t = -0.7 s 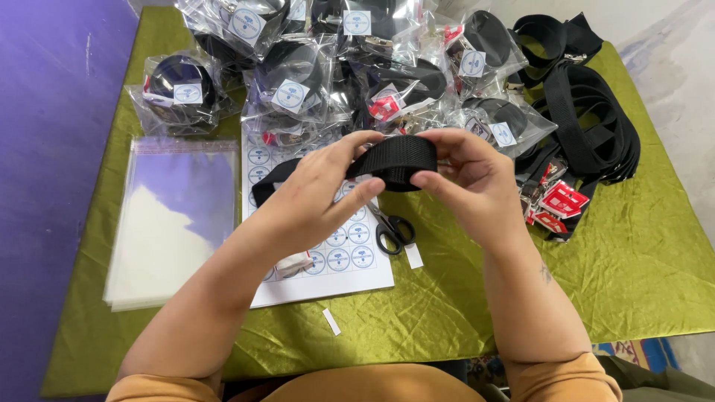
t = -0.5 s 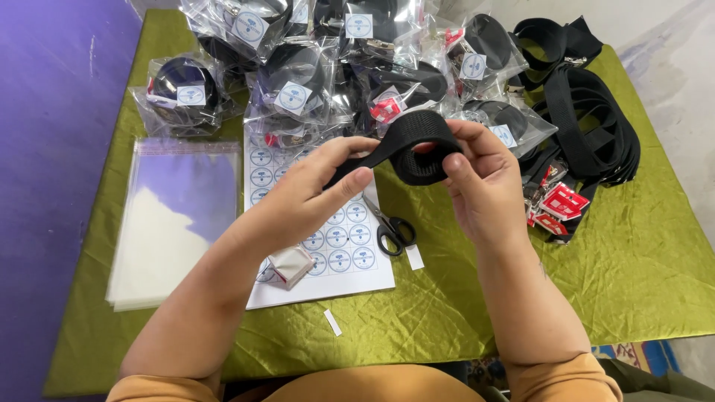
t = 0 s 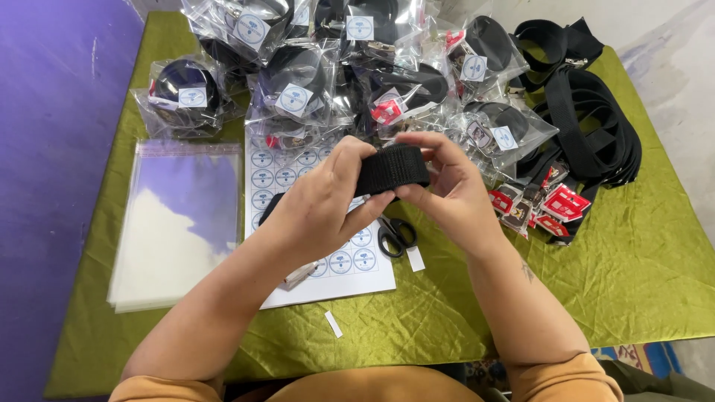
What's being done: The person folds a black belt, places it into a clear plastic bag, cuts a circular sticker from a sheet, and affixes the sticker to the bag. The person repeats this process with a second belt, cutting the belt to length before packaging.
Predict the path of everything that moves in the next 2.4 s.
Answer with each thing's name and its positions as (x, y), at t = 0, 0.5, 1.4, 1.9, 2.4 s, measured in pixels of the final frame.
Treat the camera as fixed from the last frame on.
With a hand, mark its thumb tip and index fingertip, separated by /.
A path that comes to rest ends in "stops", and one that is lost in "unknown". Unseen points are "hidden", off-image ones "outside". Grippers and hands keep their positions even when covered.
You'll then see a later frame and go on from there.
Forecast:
black woven belt with metal buckle and red tag: (390, 170) (388, 159) (381, 159) (427, 134) (447, 134)
left hand: (385, 193)/(372, 156) (386, 190)/(379, 133) (371, 170)/(379, 130) (374, 174)/(398, 150) (386, 221)/(411, 173)
right hand: (395, 187)/(405, 144) (425, 168)/(414, 140) (406, 175)/(403, 152) (476, 126)/(454, 125) (506, 109)/(472, 110)

